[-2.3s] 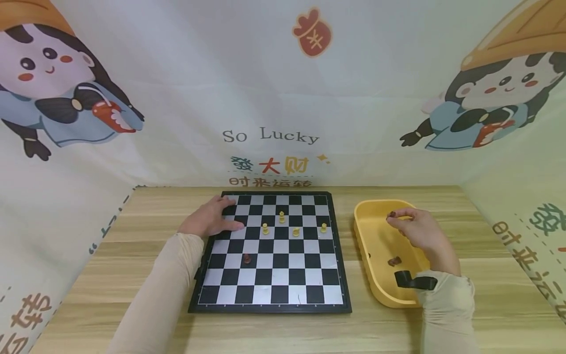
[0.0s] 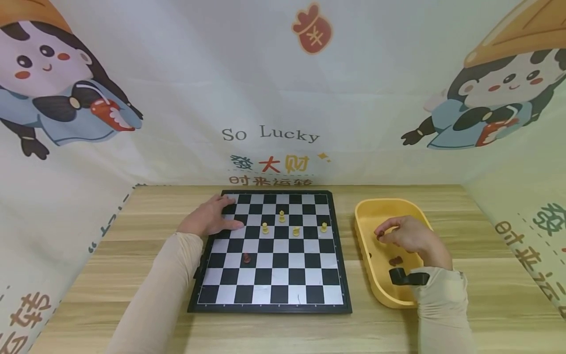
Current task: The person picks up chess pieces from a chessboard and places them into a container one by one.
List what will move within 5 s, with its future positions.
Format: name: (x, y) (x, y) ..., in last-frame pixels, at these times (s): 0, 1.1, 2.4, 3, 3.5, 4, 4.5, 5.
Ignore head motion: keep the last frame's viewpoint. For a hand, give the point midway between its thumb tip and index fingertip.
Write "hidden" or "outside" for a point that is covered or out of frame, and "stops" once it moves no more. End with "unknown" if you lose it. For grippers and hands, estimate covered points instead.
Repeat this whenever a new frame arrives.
right hand: (364, 233) (364, 222) (330, 213) (295, 231) (271, 239) (254, 245) (242, 251) (242, 254)

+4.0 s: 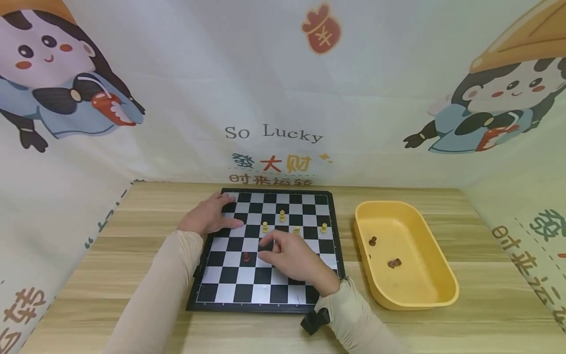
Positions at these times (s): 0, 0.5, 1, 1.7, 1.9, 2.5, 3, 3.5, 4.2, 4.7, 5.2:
dark brown chess pawn: (246, 257) (246, 257) (247, 256) (247, 257) (247, 256) (253, 251) (271, 230) (289, 229) (326, 215) (345, 209) (364, 216)
right hand: (254, 244) (242, 250) (242, 252) (241, 253) (242, 253) (246, 248) (264, 231) (280, 229) (314, 217) (332, 210) (351, 215)

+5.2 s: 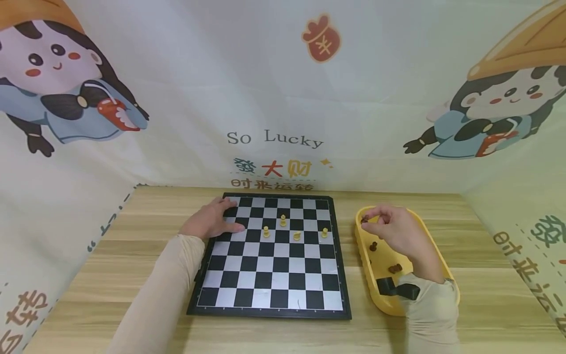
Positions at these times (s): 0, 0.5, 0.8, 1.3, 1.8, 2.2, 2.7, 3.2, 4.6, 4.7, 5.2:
dark brown chess pawn: (364, 220) (378, 220) (380, 221) (381, 229) (376, 243) (376, 243) (377, 244) (381, 249) stops
right hand: (351, 219) (363, 219) (364, 221) (366, 227) (366, 239) (367, 241) (367, 239) (367, 234) (332, 212) (328, 212) (310, 214)

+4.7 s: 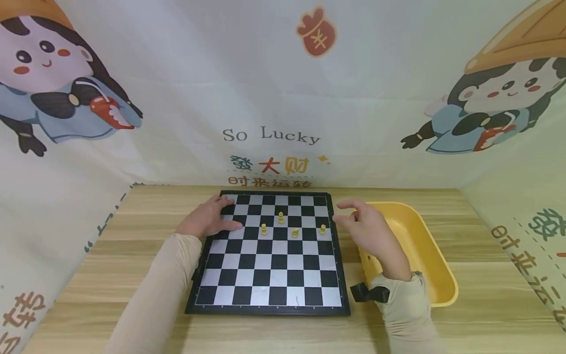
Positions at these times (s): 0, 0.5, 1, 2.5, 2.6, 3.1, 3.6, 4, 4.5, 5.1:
pale yellow chess pawn: (323, 228) (323, 228) (323, 228) (322, 229) (322, 229) (320, 230) (324, 222) (334, 217) (359, 211) (383, 210)
right hand: (326, 209) (308, 211) (311, 219) (315, 226) (314, 226) (314, 226) (314, 221) (324, 218) (347, 213) (370, 211)

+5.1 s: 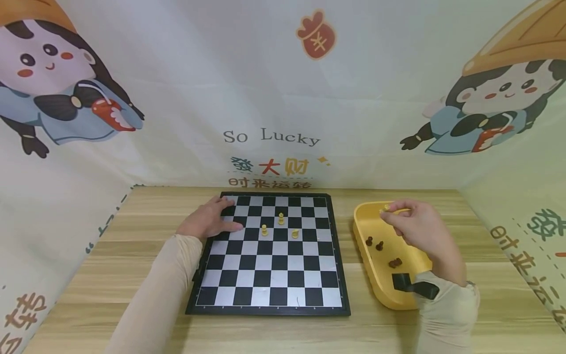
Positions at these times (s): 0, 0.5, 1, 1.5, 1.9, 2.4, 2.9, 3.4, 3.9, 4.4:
pale yellow chess pawn: (383, 210) (393, 211) (391, 217) (388, 220) (388, 233) (385, 238) (375, 225) stops
right hand: (370, 211) (377, 213) (375, 217) (373, 222) (375, 231) (375, 236) (374, 236) (371, 230) (355, 222) (333, 217)

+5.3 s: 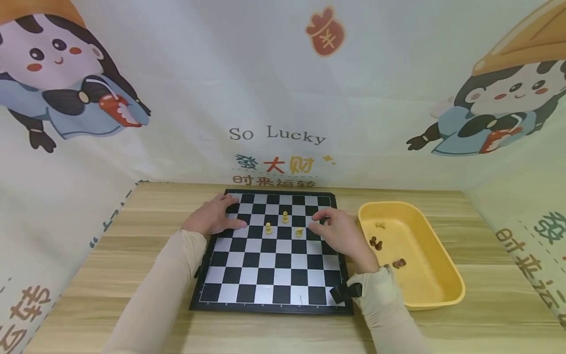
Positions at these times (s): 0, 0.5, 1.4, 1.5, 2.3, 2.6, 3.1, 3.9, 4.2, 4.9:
pale yellow chess knight: (299, 232) (299, 232) (299, 231) (299, 231) (299, 228) (304, 220) (325, 206) (359, 204) (368, 203) (386, 206)
right hand: (302, 219) (292, 224) (291, 229) (291, 230) (291, 226) (295, 218) (313, 206) (344, 205) (352, 205) (369, 206)

